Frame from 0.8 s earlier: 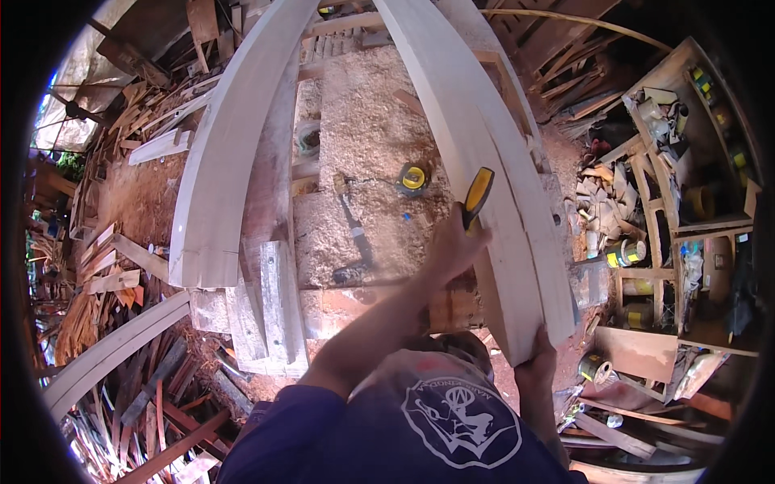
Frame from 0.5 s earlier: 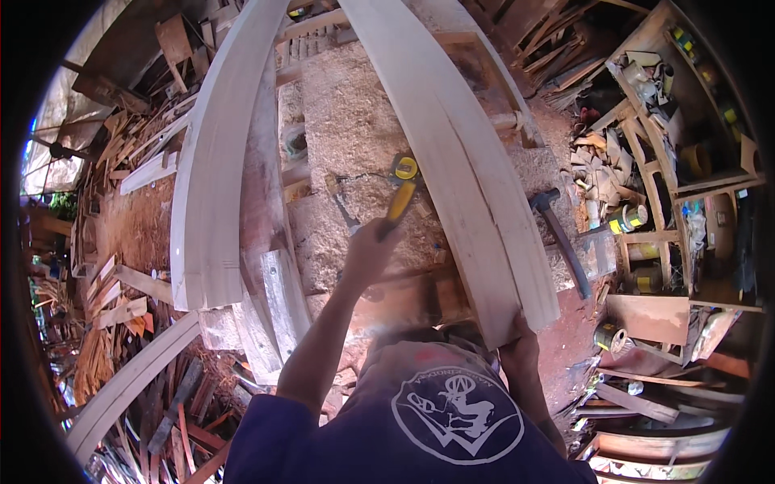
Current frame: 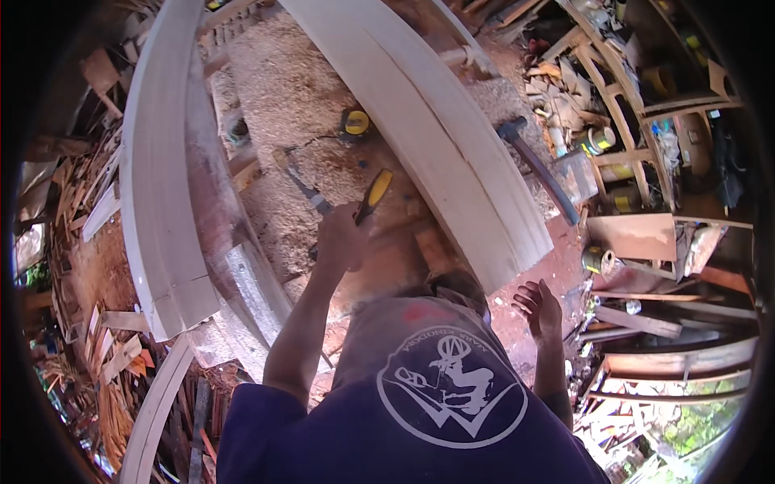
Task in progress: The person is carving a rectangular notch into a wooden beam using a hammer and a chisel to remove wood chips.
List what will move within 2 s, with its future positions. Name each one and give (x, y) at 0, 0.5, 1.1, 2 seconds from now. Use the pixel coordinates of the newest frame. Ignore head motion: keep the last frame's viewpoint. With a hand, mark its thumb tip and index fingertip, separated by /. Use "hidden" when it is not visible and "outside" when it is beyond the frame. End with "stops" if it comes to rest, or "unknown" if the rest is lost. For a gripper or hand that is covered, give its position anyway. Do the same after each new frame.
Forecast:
chisel with yellow and black handle: (373, 197) (372, 198) (397, 185) (397, 185)
long pale wooden beam: (414, 123) (418, 124) (388, 109) (446, 73)
left hand: (373, 216)/(362, 214) (388, 227)/(387, 193) (420, 238)/(447, 230) (509, 188)/(544, 185)
right hand: (543, 280)/(526, 282) (499, 273)/(516, 256) (522, 266)/(500, 254) (552, 250)/(534, 248)

